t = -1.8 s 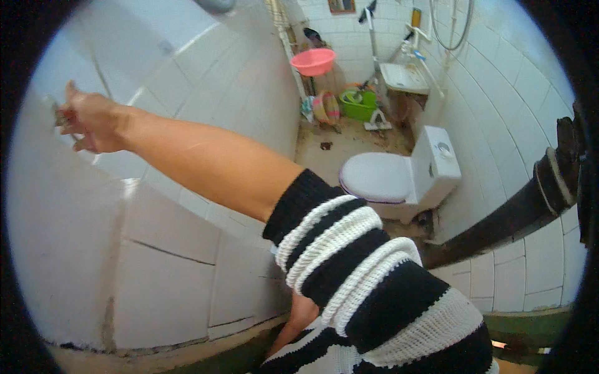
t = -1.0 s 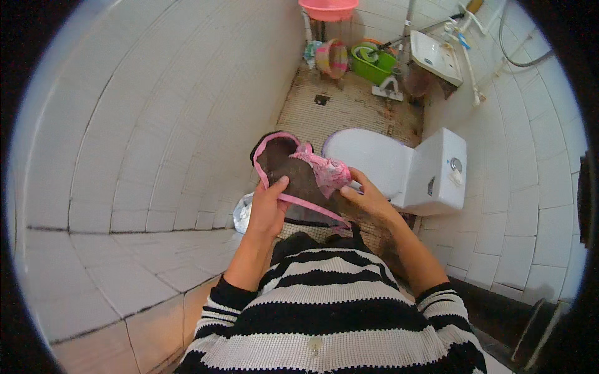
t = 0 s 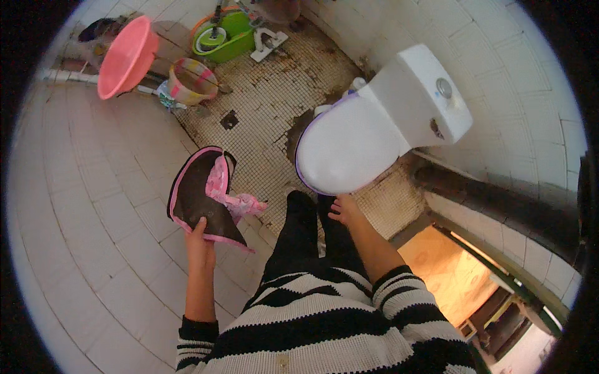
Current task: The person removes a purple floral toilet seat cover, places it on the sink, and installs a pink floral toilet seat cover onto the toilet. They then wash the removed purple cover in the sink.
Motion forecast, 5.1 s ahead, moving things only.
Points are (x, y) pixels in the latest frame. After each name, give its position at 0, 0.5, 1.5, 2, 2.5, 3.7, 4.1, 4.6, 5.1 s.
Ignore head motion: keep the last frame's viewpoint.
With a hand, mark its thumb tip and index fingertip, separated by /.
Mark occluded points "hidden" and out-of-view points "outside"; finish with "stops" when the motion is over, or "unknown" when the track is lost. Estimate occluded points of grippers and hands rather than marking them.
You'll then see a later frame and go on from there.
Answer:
pink floral toilet seat cover: (211, 196) (244, 194) (250, 146) (248, 112) (242, 111) (254, 140) (259, 130) (256, 133) (244, 124)
white toilet lid: (346, 145) (347, 149) (410, 111) (416, 110) stops
left hand: (203, 218)/(196, 207) (220, 224)/(212, 212) (226, 172)/(218, 160) (222, 118)/(222, 107) (199, 118)/(202, 108) (239, 155)/(233, 146) (255, 159)/(251, 148) (254, 149)/(252, 151) (254, 141)/(252, 143)
right hand: (337, 193)/(338, 194) (338, 193)/(337, 194) (439, 150)/(439, 147) (391, 181)/(388, 182) (371, 197)/(369, 197) (389, 169)/(396, 163) (359, 182)/(369, 177) (342, 106)/(344, 106) (349, 103)/(350, 103)

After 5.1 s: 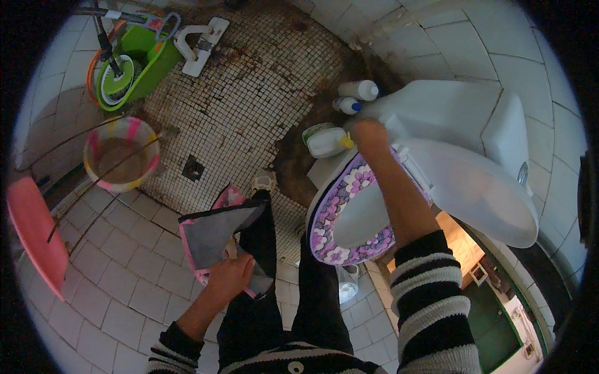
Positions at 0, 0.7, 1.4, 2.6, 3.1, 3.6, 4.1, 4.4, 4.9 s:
pink floral toilet seat cover: (223, 236) (231, 231) (272, 237) (284, 247) (272, 245) (347, 299) (365, 275) (372, 258) (373, 255)
purple floral toilet seat cover: (354, 208) (354, 208) (354, 208) (354, 208) (354, 208) (354, 208) (354, 208) (354, 208) (366, 185)
left hand: (251, 265)/(248, 263) (257, 259)/(251, 258) (310, 249)/(309, 249) (310, 251)/(305, 252) (296, 244)/(290, 243) (375, 286)/(365, 288) (396, 243)/(391, 233) (399, 225)/(403, 206) (409, 210)/(406, 200)
right hand: (362, 136)/(362, 133) (292, 245)/(292, 244) (320, 269)/(322, 266) (415, 215)/(412, 213) (405, 211)/(407, 213) (419, 203)/(419, 197) (418, 205)/(418, 201) (426, 204)/(427, 202) (424, 199)/(426, 196)

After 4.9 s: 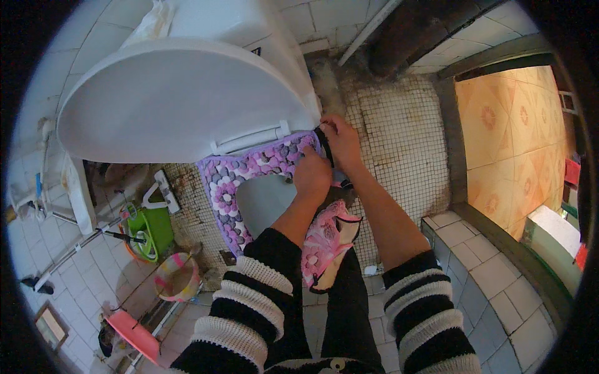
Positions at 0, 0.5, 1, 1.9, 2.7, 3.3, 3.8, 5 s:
pink floral toilet seat cover: (328, 241) (327, 242) (312, 314) (269, 314) (228, 325) (276, 307) (253, 335) (233, 354)
purple floral toilet seat cover: (262, 187) (261, 190) (279, 208) (255, 203) (222, 221) (207, 222) (221, 216) (224, 213)
white toilet seat ring: hidden hidden hidden (267, 234) (267, 234) (267, 234) (242, 248) (222, 255)
left hand: (323, 158)/(310, 154) (315, 165)/(308, 164) (299, 292)/(299, 294) (259, 319)/(264, 317) (218, 327)/(224, 324) (269, 303)/(266, 290) (239, 314)/(253, 307) (201, 328)/(224, 317)
right hand: (324, 128)/(326, 121) (322, 136)/(330, 124) (337, 231)/(346, 216) (252, 233)/(258, 235) (232, 270)/(237, 274) (170, 217)/(168, 218) (198, 243)/(204, 245) (191, 208)/(199, 212)

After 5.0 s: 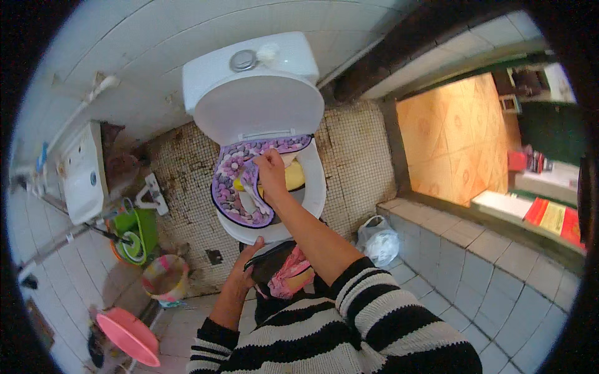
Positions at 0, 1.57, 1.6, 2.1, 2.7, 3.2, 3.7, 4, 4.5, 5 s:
pink floral toilet seat cover: (283, 268) (274, 266) (274, 266) (282, 263) (284, 263) (286, 262) (286, 267) (291, 256) (287, 253) (258, 264)
purple floral toilet seat cover: (255, 180) (243, 176) (244, 176) (248, 177) (253, 179) (247, 176) (207, 179) (214, 80) (73, 119) (93, 185)
white toilet seat ring: (271, 192) (280, 189) (280, 188) (275, 189) (271, 186) (273, 187) (272, 180) (267, 195) (270, 189) (251, 197)
left hand: (261, 244)/(271, 241) (251, 238)/(265, 239) (251, 238)/(265, 239) (257, 242)/(266, 244) (255, 236)/(272, 242) (256, 236)/(269, 243) (264, 231)/(277, 237) (273, 230)/(285, 233) (289, 235)/(303, 234) (269, 249)/(286, 247)
right hand: (255, 159)/(261, 162) (235, 156)/(237, 151) (237, 155)/(239, 150) (283, 153)/(286, 148) (296, 145)/(301, 138) (279, 128)/(270, 129) (197, 121)/(197, 125) outside unknown

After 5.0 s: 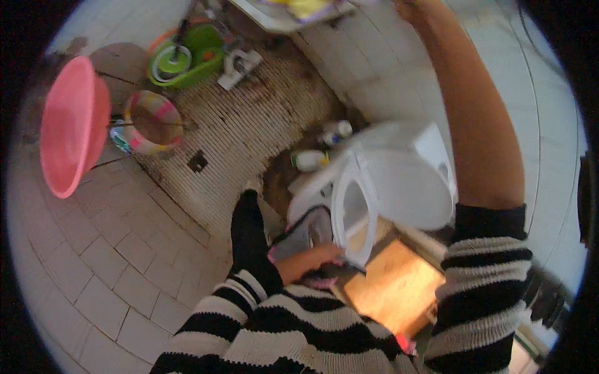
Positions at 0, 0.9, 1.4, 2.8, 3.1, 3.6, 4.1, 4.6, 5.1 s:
pink floral toilet seat cover: (311, 245) (340, 274) (311, 254) (399, 298) (398, 283) (305, 233) (325, 231) (366, 240) (351, 244)
purple floral toilet seat cover: (304, 9) outside stops
white toilet seat ring: (355, 208) (367, 219) (368, 221) (348, 214) (353, 198) (352, 207) stops
left hand: (348, 254)/(345, 259) (358, 249)/(354, 251) (338, 234)/(335, 241) (300, 221)/(298, 225) (293, 221)/(292, 226) (270, 210)/(267, 206) (320, 192)/(321, 206) (356, 273)/(357, 264) (321, 242)/(329, 224)
right hand: outside (364, 257)/(351, 247) (325, 247)/(323, 241) (407, 315)/(419, 304) (383, 319)/(392, 308) (309, 274)/(305, 263) (308, 282)/(306, 271) (373, 251)/(377, 242) (358, 269)/(361, 247)

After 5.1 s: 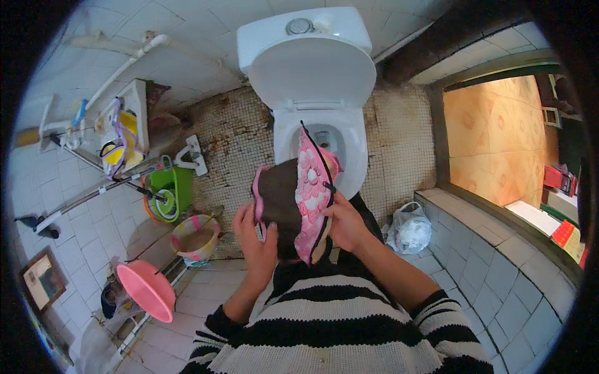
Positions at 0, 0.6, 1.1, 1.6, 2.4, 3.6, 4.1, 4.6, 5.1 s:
pink floral toilet seat cover: (299, 198) (289, 197) (297, 220) (298, 241) (246, 233) (291, 238) (298, 237) (305, 237) hidden
white toilet seat ring: (323, 151) (323, 151) (323, 151) (323, 151) (311, 155) (317, 163) (313, 158) (316, 159) hidden
left hand: (272, 225)/(259, 209) (280, 223)/(275, 213) (248, 143)/(237, 141) (301, 182)/(308, 181) (213, 236)/(213, 228) (296, 212)/(298, 215) (294, 208)/(302, 209) (297, 209)/(303, 212) unknown
right hand: (326, 212)/(318, 186) (297, 233)/(288, 199) (314, 249)/(301, 221) (314, 268)/(291, 244) (350, 189)/(351, 184) (367, 179)/(371, 175) (287, 173)/(289, 177) (277, 180)/(281, 183) (362, 176)/(365, 177)

